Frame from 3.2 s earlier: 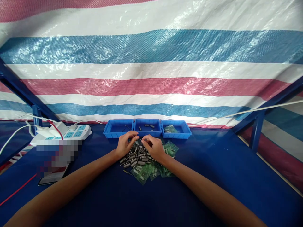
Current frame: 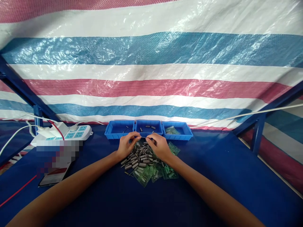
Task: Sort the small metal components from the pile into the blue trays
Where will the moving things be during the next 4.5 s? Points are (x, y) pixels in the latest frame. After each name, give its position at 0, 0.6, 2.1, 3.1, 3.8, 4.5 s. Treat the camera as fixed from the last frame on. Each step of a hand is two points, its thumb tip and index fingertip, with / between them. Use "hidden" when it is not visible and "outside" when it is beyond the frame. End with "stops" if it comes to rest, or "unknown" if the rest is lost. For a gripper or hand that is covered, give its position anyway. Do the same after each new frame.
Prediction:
right hand: (148, 138)/(146, 140) (143, 146)/(144, 151) (145, 140)/(146, 137) (145, 145)/(146, 147) (149, 137)/(149, 141) (148, 138)/(150, 144)

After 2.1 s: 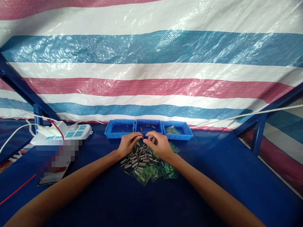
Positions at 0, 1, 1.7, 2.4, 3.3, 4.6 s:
small metal pin: (143, 138) (143, 139) (144, 137) (144, 138) (135, 124) (127, 127)
left hand: (140, 137)/(142, 136) (139, 138)/(142, 137) (140, 140)/(142, 138) (140, 140)/(143, 137) (132, 125)/(134, 124) (127, 125)/(126, 126)
right hand: (145, 140)/(146, 137) (145, 145)/(146, 147) (148, 136)/(149, 141) (147, 138)/(150, 143) (147, 140)/(148, 145) (146, 142)/(147, 146)

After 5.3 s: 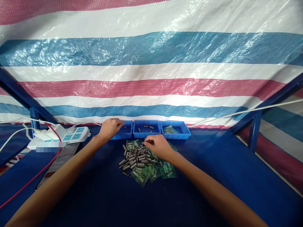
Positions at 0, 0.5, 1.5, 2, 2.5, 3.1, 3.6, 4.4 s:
green plastic bag of metal parts: hidden hidden (160, 146) (158, 146) (147, 135) stops
left hand: (123, 123)/(124, 123) (124, 122)/(124, 122) (137, 145)/(137, 146) (142, 140)/(142, 141) (143, 137)/(141, 139) (143, 136)/(140, 138) (143, 137)/(142, 140) (145, 140)/(141, 142)
right hand: (145, 142)/(146, 146) (145, 141)/(146, 146) (164, 147)/(166, 146) (162, 143)/(164, 146) (151, 134)/(153, 136) (145, 139)/(152, 143) (144, 140)/(150, 144) (147, 137)/(151, 141)

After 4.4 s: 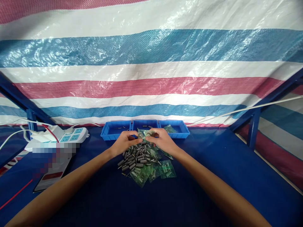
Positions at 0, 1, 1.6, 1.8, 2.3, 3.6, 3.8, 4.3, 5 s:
left hand: (143, 140)/(140, 142) (145, 142)/(145, 141) (143, 143)/(141, 145) (141, 145)/(137, 147) (142, 144)/(143, 143) (141, 135)/(142, 135) (141, 136)/(142, 136) stops

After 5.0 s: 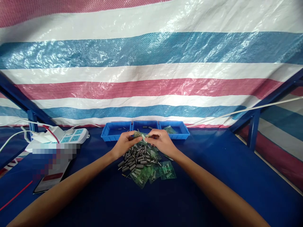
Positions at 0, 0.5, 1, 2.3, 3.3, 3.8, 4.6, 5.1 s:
green plastic bag of metal parts: (142, 136) (142, 136) (143, 137) (143, 135) (142, 134) (143, 135) (144, 135) (151, 129)
left hand: (143, 138)/(143, 138) (143, 139)/(143, 138) (143, 139)/(141, 141) (142, 138)/(141, 140) (142, 136)/(140, 138) (142, 138)/(139, 140) (143, 138)/(142, 140) (142, 135)/(142, 129)
right hand: (145, 138)/(148, 141) (145, 138)/(148, 141) (145, 135)/(145, 137) (145, 138)/(149, 142) (145, 136)/(150, 141) (144, 138)/(151, 141) (148, 137)/(153, 141) (155, 130)/(157, 134)

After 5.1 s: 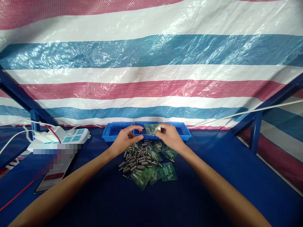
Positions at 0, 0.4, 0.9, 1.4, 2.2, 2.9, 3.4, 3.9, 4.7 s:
green plastic bag of metal parts: (152, 130) (168, 128) (168, 131) stops
green plastic bag of metal parts: (169, 152) (169, 152) (169, 152) (170, 152) (148, 135) (145, 133) (143, 136) (141, 135) (141, 138)
left hand: (144, 137)/(143, 130) (140, 133)/(140, 129) (139, 133)/(140, 130) (139, 133)/(140, 132) (145, 139)/(146, 138) (144, 139)/(145, 137) (144, 142)/(144, 142) (142, 140)/(141, 141) (141, 140)/(139, 145)
right hand: (156, 132)/(158, 135) (171, 126)/(173, 130) (169, 128)/(170, 130) (167, 152)/(169, 148) (153, 131)/(156, 135) (148, 136)/(156, 140) (147, 140)/(153, 143) (146, 138)/(147, 141) (147, 140)/(146, 144)

